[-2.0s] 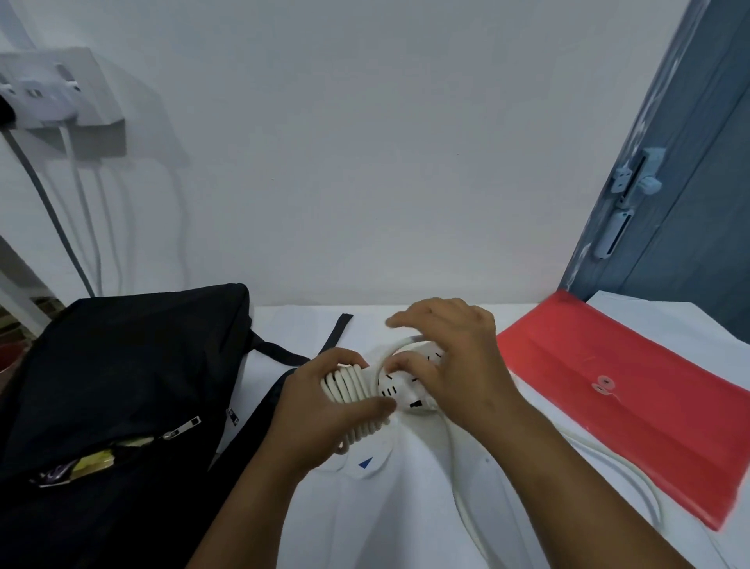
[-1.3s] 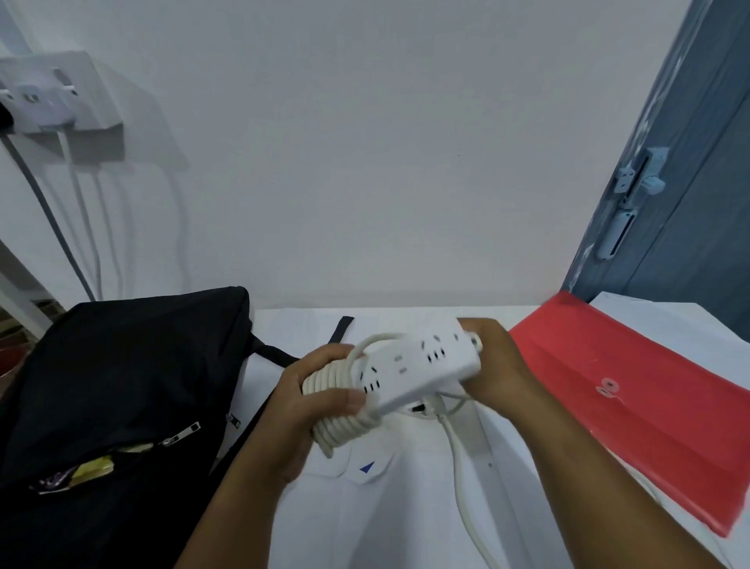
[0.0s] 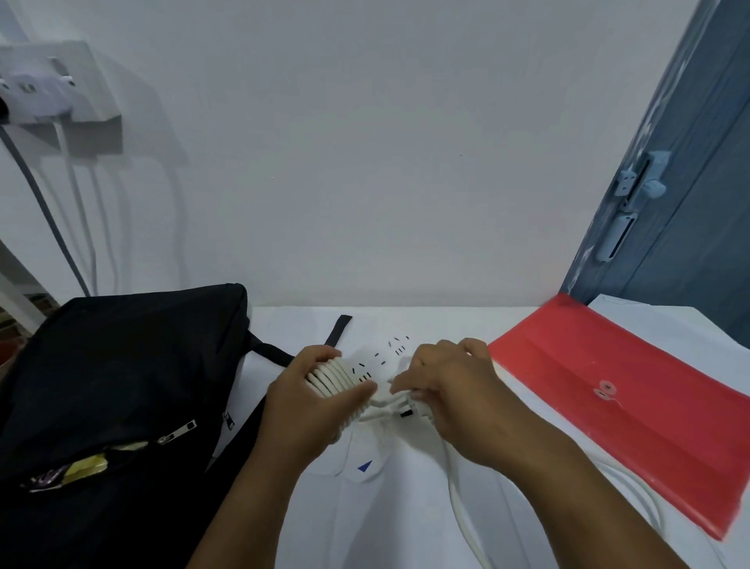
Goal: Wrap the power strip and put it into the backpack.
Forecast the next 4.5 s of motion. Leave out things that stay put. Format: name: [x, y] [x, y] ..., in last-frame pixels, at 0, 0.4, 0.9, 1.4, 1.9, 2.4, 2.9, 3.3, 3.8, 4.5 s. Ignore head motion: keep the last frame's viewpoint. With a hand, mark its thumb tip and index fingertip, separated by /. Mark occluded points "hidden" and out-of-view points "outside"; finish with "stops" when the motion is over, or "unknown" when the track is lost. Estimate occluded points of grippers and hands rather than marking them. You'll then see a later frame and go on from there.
white power strip with cord: [357, 377] [375, 390] [370, 387] [378, 409] [355, 357] [368, 365] [366, 360] [334, 350] [365, 378] [348, 385]
left hand: [375, 387]/[346, 359] [393, 436]/[372, 366] [371, 399]/[359, 380] [352, 423]/[372, 391] [356, 367]/[346, 335] [365, 376]/[350, 353] [370, 374]/[365, 354] [348, 356]/[335, 347] [392, 389]/[362, 366] [345, 382]/[345, 370]
right hand: [421, 386]/[387, 394] [398, 381]/[381, 380] [413, 348]/[421, 358] [408, 355]/[411, 346] [375, 375]/[384, 398] [371, 389]/[397, 402] [370, 385]/[385, 388] [419, 379]/[416, 383] [385, 365]/[366, 342] [416, 344]/[428, 345]

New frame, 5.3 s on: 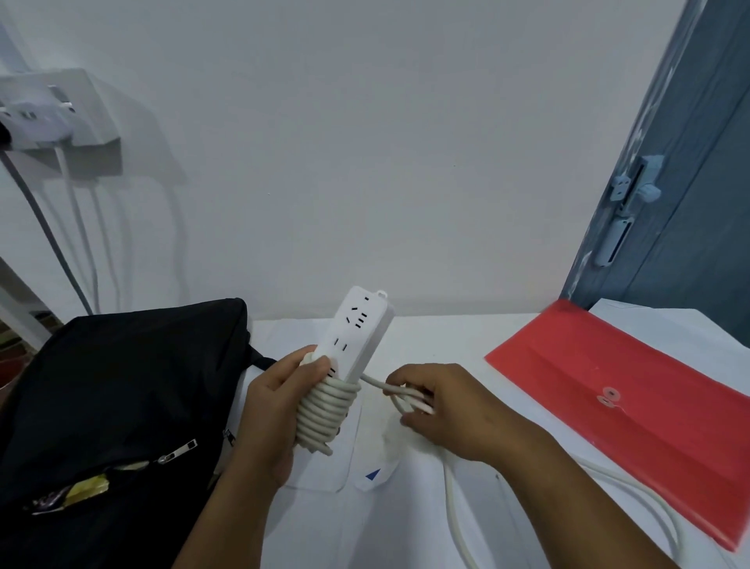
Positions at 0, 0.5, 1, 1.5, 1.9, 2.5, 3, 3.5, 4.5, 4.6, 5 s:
white power strip with cord: [340, 366] [293, 370] [374, 414] [351, 369] [355, 367] [369, 365] [365, 371] [319, 363] [366, 397] [361, 401] [352, 399]
left hand: [330, 366]/[337, 368] [298, 366]/[277, 354] [369, 407]/[368, 379] [326, 368]/[341, 364] [333, 359]/[345, 357] [354, 380]/[353, 356] [370, 372]/[346, 362] [315, 353]/[299, 343] [395, 414]/[368, 377] [383, 401]/[357, 372] [356, 403]/[350, 377]
right hand: [397, 417]/[390, 402] [445, 336]/[424, 337] [428, 299]/[401, 307] [402, 367]/[393, 378] [389, 370]/[371, 336] [380, 360]/[392, 385] [368, 379]/[381, 391] [383, 392]/[370, 381] [382, 392]/[383, 367] [388, 390]/[398, 367] [427, 360]/[426, 353]

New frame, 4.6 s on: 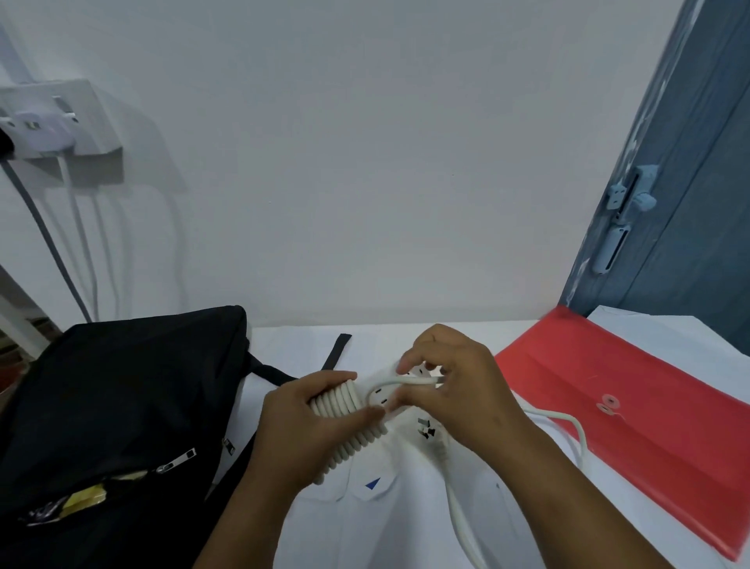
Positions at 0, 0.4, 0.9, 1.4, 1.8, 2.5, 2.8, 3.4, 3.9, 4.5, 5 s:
white power strip with cord: [361, 409] [352, 408] [349, 385] [352, 387] [373, 410] [359, 411] [349, 410] [359, 405] [356, 402] [359, 406] [342, 396]
left hand: [383, 410]/[356, 381] [356, 412]/[349, 385] [341, 392]/[338, 359] [358, 378]/[353, 364] [378, 402]/[365, 376] [386, 416]/[351, 398] [374, 415]/[341, 399] [384, 403]/[371, 357] [374, 388]/[360, 377] [360, 378]/[377, 378] [333, 368]/[338, 385]
right hand: [387, 398]/[398, 375] [426, 368]/[425, 361] [417, 377]/[423, 392] [396, 414]/[405, 416] [383, 401]/[390, 366] [394, 376]/[401, 342] [422, 353]/[429, 371] [396, 382]/[420, 401] [373, 404]/[405, 397] [388, 399]/[410, 392] [410, 393]/[414, 413]

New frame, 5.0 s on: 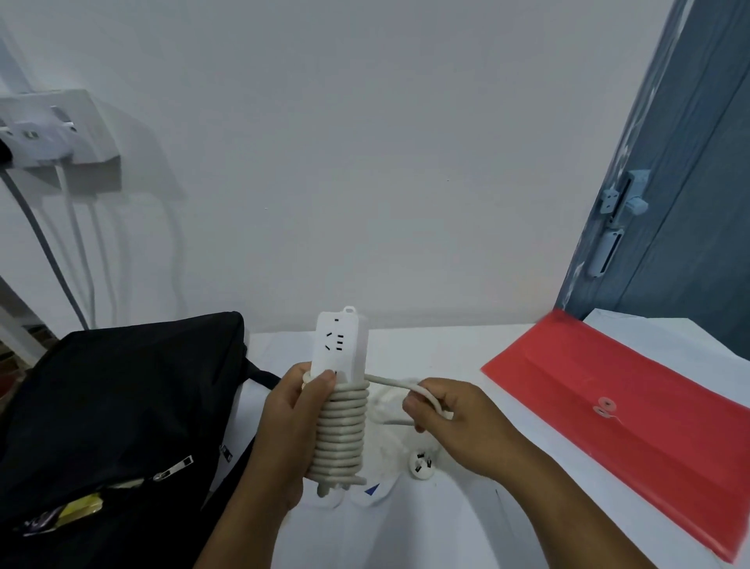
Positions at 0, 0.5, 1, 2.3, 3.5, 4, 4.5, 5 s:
white power strip with cord: [339, 401] [342, 410] [348, 423] [342, 404] [341, 415] [327, 421] [368, 445] [371, 425]
left hand: [330, 373]/[335, 390] [357, 389]/[345, 379] [368, 394]/[348, 397] [343, 377]/[335, 371] [376, 410]/[336, 395] [349, 387]/[328, 399] [383, 436]/[390, 401] [384, 397]/[385, 348]
right hand: [407, 398]/[411, 417] [386, 395]/[381, 404] [371, 407]/[374, 387] [404, 389]/[421, 415] [372, 422]/[398, 436] [390, 449]/[394, 453] [415, 362]/[416, 356] [398, 388]/[391, 389]

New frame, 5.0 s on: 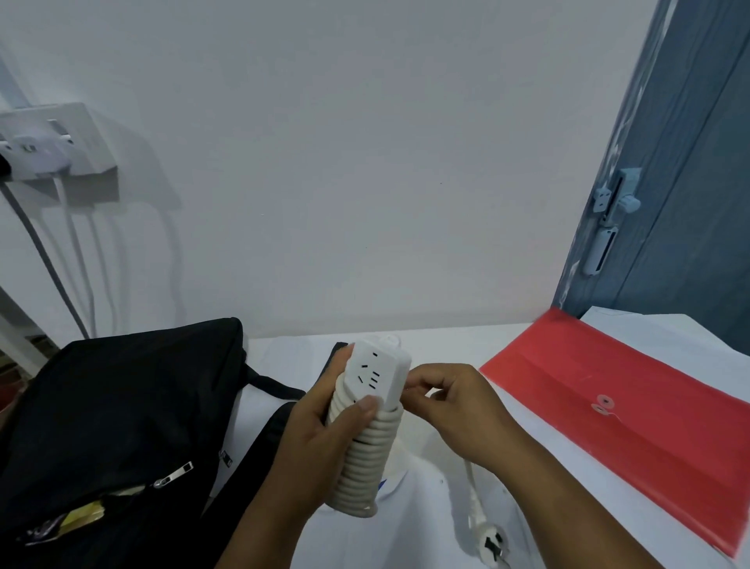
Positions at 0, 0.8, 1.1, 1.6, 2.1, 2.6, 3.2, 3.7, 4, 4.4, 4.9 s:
white power strip with cord: [367, 427] [290, 403] [293, 410] [361, 429] [377, 445] [395, 478] [392, 459] [423, 490] [387, 556] outside outside
black backpack: [118, 454] [118, 454] [118, 454] [118, 454] [118, 454] [118, 454] [118, 454] [118, 454] [118, 454] [118, 454] [98, 501]
left hand: [379, 399]/[379, 350] [287, 359]/[278, 362] [310, 371]/[287, 369] [395, 427]/[374, 395] [418, 418]/[394, 421] [439, 485]/[423, 454] [415, 435]/[408, 401] [416, 433]/[414, 427] [340, 499]/[361, 473] outside/[182, 541] outside
right hand: [394, 390]/[387, 391] [431, 430]/[420, 435] [398, 392]/[392, 412] [375, 399]/[393, 369] [352, 389]/[358, 344] [397, 403]/[378, 409] [419, 392]/[398, 403] [440, 458]/[416, 432] outside/[377, 471] outside/[215, 547] outside

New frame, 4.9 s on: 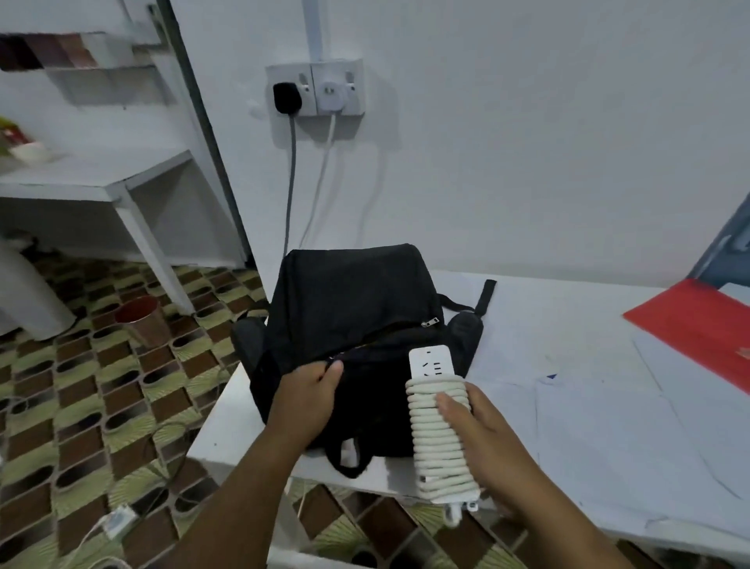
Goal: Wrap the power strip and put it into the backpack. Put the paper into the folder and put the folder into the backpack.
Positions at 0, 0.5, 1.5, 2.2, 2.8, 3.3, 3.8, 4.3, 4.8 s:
white power strip with cord: [441, 429] [364, 370] [301, 329] hidden hidden hidden hidden hidden hidden
black backpack: [355, 346] [352, 351] [388, 364] [406, 374] [381, 374] [407, 315] stops
red plastic envelope folder: [701, 328] [701, 328] [701, 328] [701, 328] [701, 328] [701, 328] [701, 328] [701, 328] outside
left hand: [338, 361]/[321, 392] [341, 221]/[324, 255] [334, 240]/[341, 226] [336, 254]/[351, 241] [359, 259]/[361, 254] [532, 351]/[534, 348] outside [745, 363]/outside [745, 368]/outside
right hand: [440, 391]/[434, 384] [352, 328]/[354, 345] [288, 353]/[316, 330] [287, 323]/[298, 313] [360, 334]/[352, 336] [569, 383]/[559, 379] outside outside outside

